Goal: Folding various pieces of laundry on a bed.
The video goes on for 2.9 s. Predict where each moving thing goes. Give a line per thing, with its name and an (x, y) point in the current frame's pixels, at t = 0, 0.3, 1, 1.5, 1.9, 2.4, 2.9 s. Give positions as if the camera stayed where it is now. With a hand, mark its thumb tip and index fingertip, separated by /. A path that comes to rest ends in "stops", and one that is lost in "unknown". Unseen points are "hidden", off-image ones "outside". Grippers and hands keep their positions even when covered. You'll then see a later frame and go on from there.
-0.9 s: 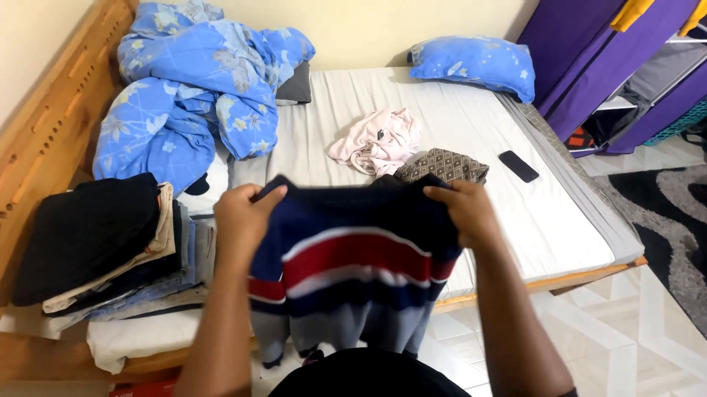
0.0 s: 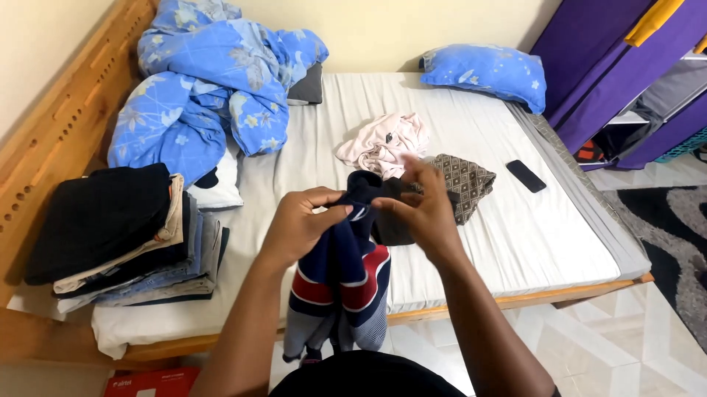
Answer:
navy, red and grey striped sweater: (342, 270) (341, 261) (347, 285) (350, 277) (349, 277) (335, 275) (321, 259)
left hand: (348, 212)/(351, 203) (315, 202)/(328, 190) (333, 238)/(338, 224) (311, 267)/(318, 253) (300, 284)/(301, 282) (331, 261)/(318, 204) (319, 229)/(320, 230)
right hand: (376, 206)/(396, 172) (374, 231)/(368, 208) (358, 233)/(353, 217) (361, 223)/(354, 204) (374, 216)/(367, 195) (340, 228)/(331, 207) (360, 243)/(355, 217)

